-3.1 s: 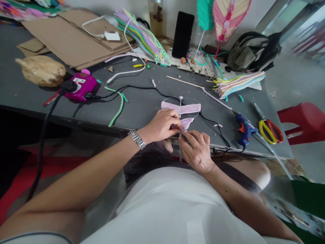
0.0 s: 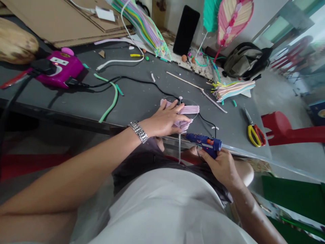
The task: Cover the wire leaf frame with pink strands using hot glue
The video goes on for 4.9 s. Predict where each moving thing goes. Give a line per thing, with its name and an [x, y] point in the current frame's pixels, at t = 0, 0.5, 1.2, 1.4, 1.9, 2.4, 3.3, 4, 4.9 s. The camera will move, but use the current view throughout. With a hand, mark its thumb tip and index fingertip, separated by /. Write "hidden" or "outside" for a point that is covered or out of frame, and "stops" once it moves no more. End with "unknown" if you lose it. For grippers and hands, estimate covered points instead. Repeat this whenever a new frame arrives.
right hand: [199, 150]/[199, 153] [199, 150]/[202, 159] [199, 149]/[200, 152] [199, 149]/[201, 153] [200, 150]/[204, 158] [200, 149]/[202, 155] [202, 148]/[202, 153] [199, 148]/[204, 157] [199, 148]/[201, 151]

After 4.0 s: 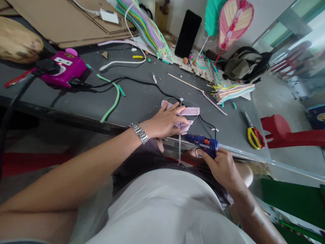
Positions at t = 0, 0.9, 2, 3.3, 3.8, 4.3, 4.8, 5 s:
blue hot glue gun: [205, 143] [200, 143] [233, 132] [230, 133] stops
right hand: [199, 149]/[204, 158] [199, 149]/[200, 152] [236, 136]/[234, 136] [178, 147]/[178, 150] [189, 135]/[186, 137] [189, 133]/[186, 135] [187, 132]/[184, 131] [187, 132]/[184, 131]

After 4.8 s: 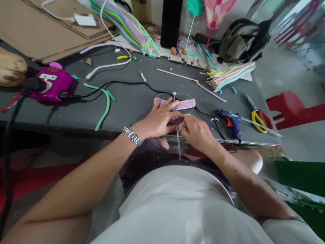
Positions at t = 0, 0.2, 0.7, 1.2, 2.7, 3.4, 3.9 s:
wire leaf frame with pink strands: [178, 109] [178, 109] [178, 110] [180, 110] [219, 107] [214, 107] [214, 109]
left hand: [177, 126]/[184, 118] [177, 126]/[184, 117] [180, 126]/[185, 118] [158, 100]/[163, 99] [212, 148]/[203, 150] [213, 149]/[201, 152] [210, 148]/[200, 152]
right hand: [185, 126]/[182, 126] [185, 126]/[182, 126] [184, 137]/[186, 142] [186, 142]/[185, 147] [211, 143]/[209, 144] [210, 140]/[207, 143] [209, 142]/[206, 144]

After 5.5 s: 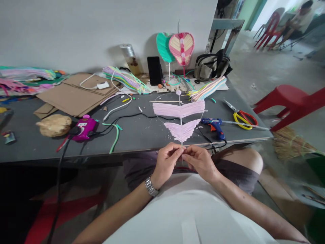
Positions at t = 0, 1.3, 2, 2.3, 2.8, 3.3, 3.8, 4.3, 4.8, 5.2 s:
wire leaf frame with pink strands: [180, 118] [173, 122] [176, 125] stops
right hand: [182, 155]/[184, 156] [180, 152]/[183, 152] [181, 148]/[186, 147] stops

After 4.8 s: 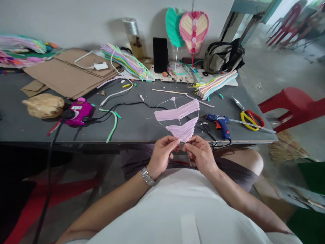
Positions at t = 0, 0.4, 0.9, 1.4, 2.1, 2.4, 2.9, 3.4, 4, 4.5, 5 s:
wire leaf frame with pink strands: [179, 119] [179, 119] [180, 119] [178, 118] [179, 118] [179, 118] [177, 119] [183, 117] [182, 117] [172, 121] [177, 120]
left hand: [181, 141]/[177, 144] [183, 140]/[178, 143] [184, 139]/[180, 144] [184, 139]/[179, 144] [181, 140]/[180, 143] [182, 140]/[180, 144] [182, 142]/[181, 142] [185, 140]/[179, 140] [180, 136]/[178, 140] [191, 144]/[192, 140] [187, 140]/[184, 141]
right hand: [184, 143]/[188, 143] [184, 144]/[188, 143] [184, 144]/[188, 144] [182, 140]/[186, 142] [184, 140]/[188, 144] [184, 140]/[187, 144] [184, 142]/[186, 145] [185, 139]/[188, 142] [186, 139]/[188, 141] [192, 148]/[186, 147] [192, 137]/[192, 141]

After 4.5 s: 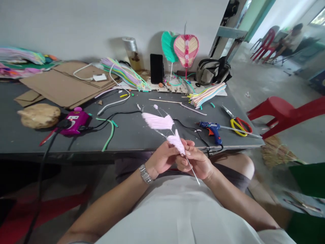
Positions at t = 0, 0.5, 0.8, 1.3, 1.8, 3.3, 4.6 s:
wire leaf frame with pink strands: [168, 129] [172, 128] [173, 129] [170, 132] [173, 131] [161, 127] [158, 125]
blue hot glue gun: [212, 129] [212, 129] [212, 129] [212, 129] [212, 129] [212, 129] [199, 151]
left hand: [185, 150]/[186, 146] [182, 147]/[179, 147] [181, 148]/[177, 153] [182, 150]/[174, 153] [182, 148]/[178, 149] [175, 143]/[171, 146] [171, 139]/[170, 141]
right hand: [186, 153]/[180, 153] [187, 143]/[187, 147] [185, 142]/[187, 148] [186, 144]/[188, 149] [186, 143]/[188, 149] [210, 135]/[215, 135] [192, 160]/[192, 159]

